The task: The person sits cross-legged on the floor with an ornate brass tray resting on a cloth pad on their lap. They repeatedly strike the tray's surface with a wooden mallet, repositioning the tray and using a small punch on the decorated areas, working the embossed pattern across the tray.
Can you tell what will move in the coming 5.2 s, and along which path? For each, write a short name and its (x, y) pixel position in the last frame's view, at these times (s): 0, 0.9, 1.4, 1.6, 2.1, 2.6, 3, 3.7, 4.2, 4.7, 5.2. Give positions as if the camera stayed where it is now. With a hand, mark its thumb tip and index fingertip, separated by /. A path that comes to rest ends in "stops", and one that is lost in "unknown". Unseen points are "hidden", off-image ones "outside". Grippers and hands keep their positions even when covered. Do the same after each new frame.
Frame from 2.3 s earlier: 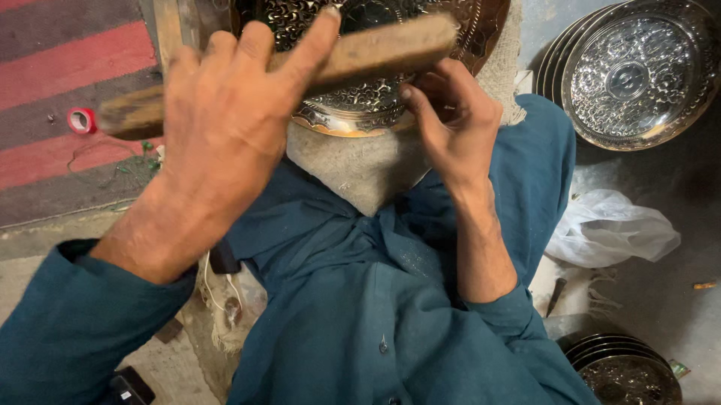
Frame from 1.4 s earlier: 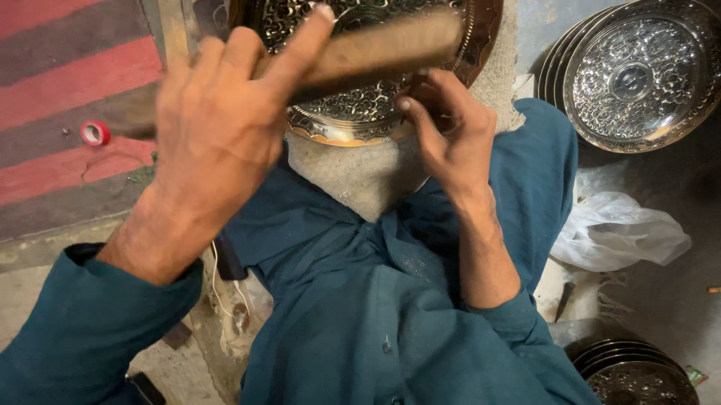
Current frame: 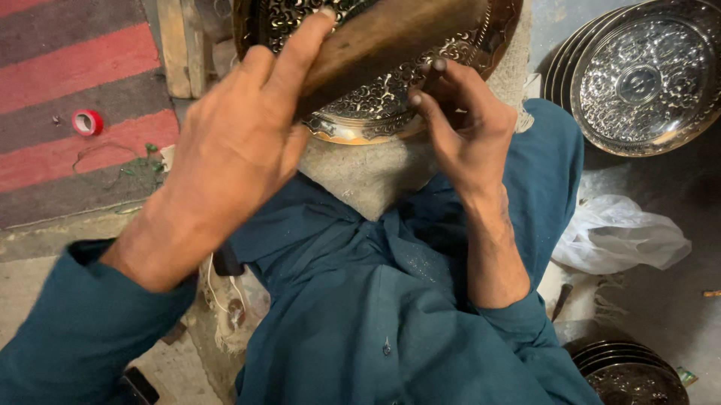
wooden mallet stick: (327, 68) (293, 82) (316, 66) (307, 69) (311, 100) (323, 72) (320, 66) (326, 66) (295, 81) (319, 92) (324, 73)
small metal punch: (429, 81) (428, 79) (427, 77) (429, 77) (434, 76) (434, 74) (433, 74) (428, 77) (434, 74) (440, 71) (441, 70)
left hand: (296, 123)/(317, 22) (269, 85)/(328, 13) (285, 113)/(320, 5) (279, 84)/(337, 0) (290, 147)/(308, 48) (295, 126)/(316, 16) (286, 119)/(320, 15) (285, 112)/(320, 11) (271, 89)/(338, 15) (285, 141)/(306, 39) (286, 119)/(317, 14)
right hand: (421, 95)/(439, 60) (417, 97)/(430, 71) (420, 91)/(433, 58) (417, 95)/(428, 71) (425, 91)/(437, 55) (424, 89)/(443, 53) (422, 91)/(438, 58) (421, 95)/(430, 57) (420, 89)/(438, 60) (432, 89)/(448, 46) (430, 85)/(445, 50)

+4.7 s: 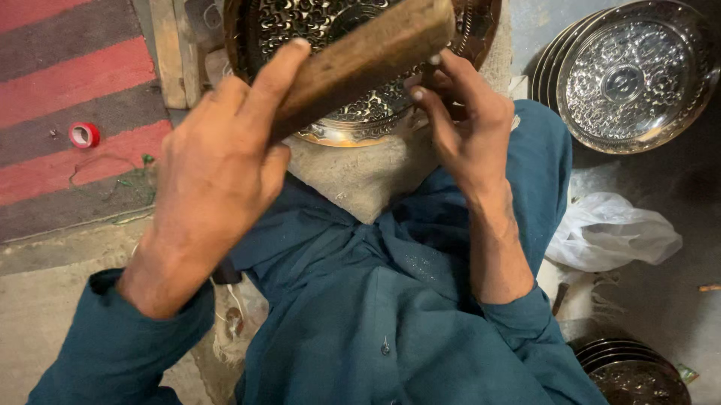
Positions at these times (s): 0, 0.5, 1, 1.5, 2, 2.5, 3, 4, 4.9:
wooden mallet stick: (310, 96) (314, 78) (319, 74) (301, 93) (284, 95) (284, 96) (316, 99) (321, 79) (295, 95)
left hand: (278, 145)/(295, 45) (278, 124)/(305, 20) (288, 128)/(307, 29) (268, 106)/(311, 37) (253, 96)/(310, 36) (253, 105)/(314, 39) (283, 152)/(300, 56) (288, 123)/(314, 22) (261, 105)/(323, 34)
right hand: (421, 92)/(434, 50) (419, 88)/(432, 54) (417, 85)/(430, 48) (415, 88)/(427, 66) (413, 89)/(417, 55) (415, 89)/(424, 56) (427, 81)/(443, 42) (421, 79)/(438, 42) (422, 82)/(430, 49)

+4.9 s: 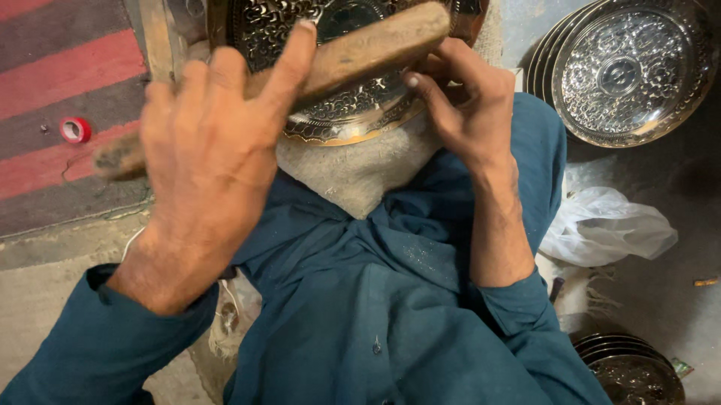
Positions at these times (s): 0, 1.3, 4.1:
wooden mallet stick: (279, 88) (304, 177) (288, 252)
left hand: (246, 98)/(306, 25) (272, 227)/(296, 152) outside
right hand: (414, 75)/(422, 40) (504, 47)/(523, 26) outside

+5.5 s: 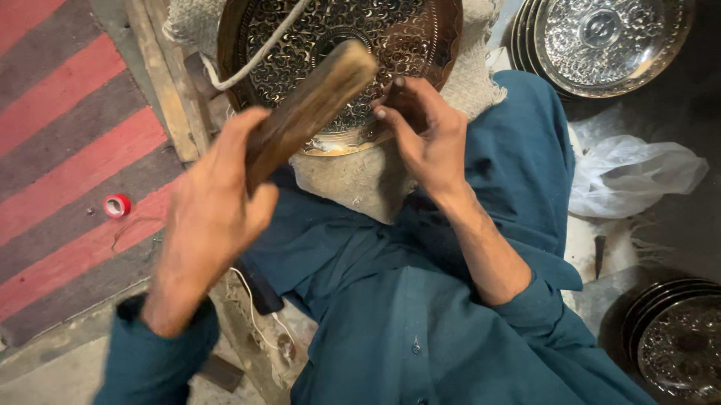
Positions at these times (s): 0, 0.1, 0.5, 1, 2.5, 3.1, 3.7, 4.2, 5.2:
wooden mallet stick: (276, 141) (276, 123) (269, 99) (263, 108) (261, 110) (307, 79) (308, 86) (282, 95) (303, 96)
small metal punch: (392, 93) (391, 94) (389, 93) hidden hidden (393, 90) (395, 89) (414, 74) (394, 90)
left hand: (262, 184)/(253, 110) (254, 164)/(264, 83) (253, 116)/(300, 40) (258, 108)/(309, 36) (252, 107)/(302, 38) (278, 123)/(303, 26) (282, 121)/(313, 27) (257, 115)/(289, 24) (272, 139)/(289, 53)
right hand: (383, 107)/(388, 84) (383, 107)/(388, 80) (383, 109)/(387, 81) (378, 109)/(384, 90) (378, 105)/(383, 77) (382, 102)/(387, 79) (383, 100)/(395, 72) (390, 86)/(400, 59) (387, 103)/(395, 68)

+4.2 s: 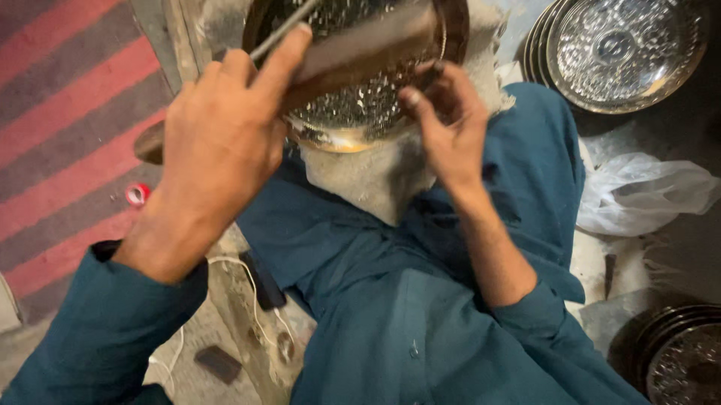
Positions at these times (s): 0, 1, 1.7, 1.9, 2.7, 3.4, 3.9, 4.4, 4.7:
wooden mallet stick: (293, 81) (316, 89) (287, 108) (281, 107) (294, 94) (304, 87) (306, 106) (317, 82) (306, 98)
small metal punch: (424, 79) (405, 93) hidden hidden (397, 90) (397, 89) (408, 87) stops
left hand: (272, 107)/(306, 22) (285, 130)/(305, 49) (276, 113)/(312, 46) (274, 115)/(308, 48) (267, 106)/(309, 39) (274, 108)/(312, 41) (279, 140)/(300, 62) (293, 132)/(304, 44) (273, 122)/(313, 50)
right hand: (400, 89)/(411, 63) (397, 106)/(406, 72) (389, 103)/(397, 71) (388, 103)/(398, 68) (388, 103)/(394, 66) (389, 98)/(392, 66) (400, 100)/(408, 61) (401, 100)/(410, 66) (400, 103)/(406, 70)

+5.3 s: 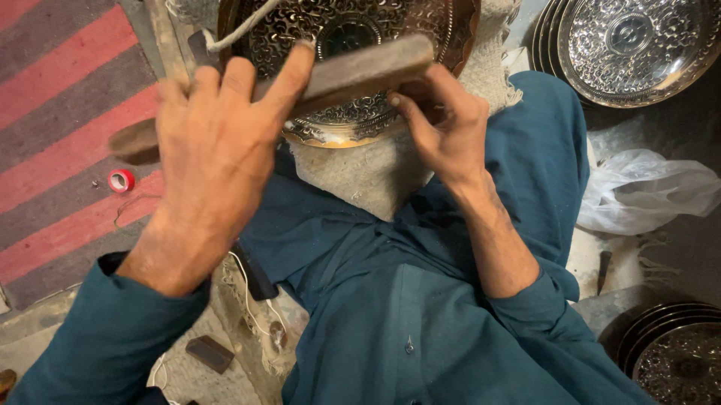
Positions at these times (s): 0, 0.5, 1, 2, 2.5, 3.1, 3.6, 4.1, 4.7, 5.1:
wooden mallet stick: (276, 97) (303, 68) (298, 72) (308, 88) (309, 79) (310, 77) (276, 95) (269, 98) (303, 79) (281, 95)
small metal punch: (403, 80) (400, 81) (403, 81) (414, 77) (411, 76) (411, 77) (410, 77) (408, 77) (419, 74) hidden
left hand: (262, 106)/(303, 32) (260, 113)/(296, 23) (260, 103)/(292, 19) (271, 126)/(300, 50) (266, 120)/(296, 36) (260, 112)/(293, 36) (255, 110)/(299, 27) (249, 103)/(282, 27) (267, 118)/(279, 35) (260, 106)/(300, 33)
right hand: (397, 95)/(406, 62) (395, 96)/(401, 61) (398, 96)/(402, 68) (408, 92)/(419, 58) (403, 91)/(412, 61) (404, 93)/(412, 64) (405, 94)/(409, 62) (405, 90)/(409, 59) (413, 87)/(423, 51) (409, 88)/(421, 54)

